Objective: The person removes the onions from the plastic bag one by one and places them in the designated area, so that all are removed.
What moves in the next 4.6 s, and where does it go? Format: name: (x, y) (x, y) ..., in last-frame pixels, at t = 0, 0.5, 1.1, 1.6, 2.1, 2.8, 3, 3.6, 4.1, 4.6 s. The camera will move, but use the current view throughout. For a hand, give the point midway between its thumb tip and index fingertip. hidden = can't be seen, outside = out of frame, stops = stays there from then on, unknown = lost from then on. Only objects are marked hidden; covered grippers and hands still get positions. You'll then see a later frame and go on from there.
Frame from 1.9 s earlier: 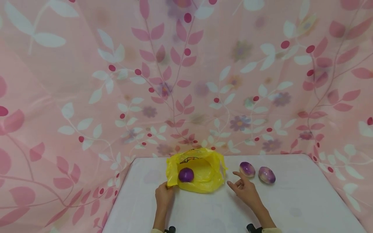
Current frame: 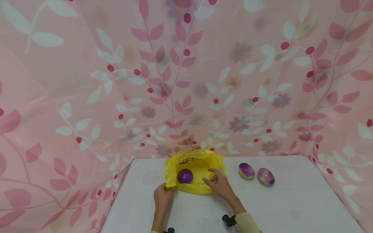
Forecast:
right hand: (204, 176) (199, 175) (194, 177) (191, 178) (188, 177) stops

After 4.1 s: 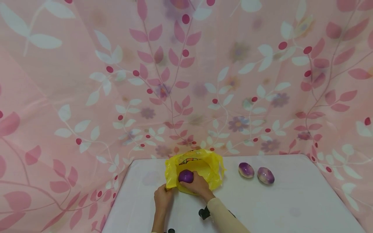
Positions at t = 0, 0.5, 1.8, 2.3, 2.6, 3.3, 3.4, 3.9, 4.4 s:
dark purple onion: (186, 177) (187, 176) (193, 175) (197, 175) (199, 176) (202, 178) (204, 179) (208, 180) (214, 182)
right hand: (185, 180) (187, 178) (191, 177) (196, 177) (197, 178) (202, 180) (202, 181) (207, 182) (212, 184)

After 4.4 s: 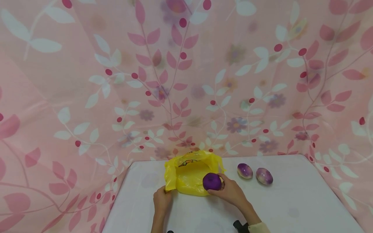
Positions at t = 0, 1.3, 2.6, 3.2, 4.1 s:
dark purple onion: (213, 183) (233, 182) (249, 186) (251, 186) (253, 186)
right hand: (211, 184) (234, 182) (251, 188) (252, 188) (254, 188)

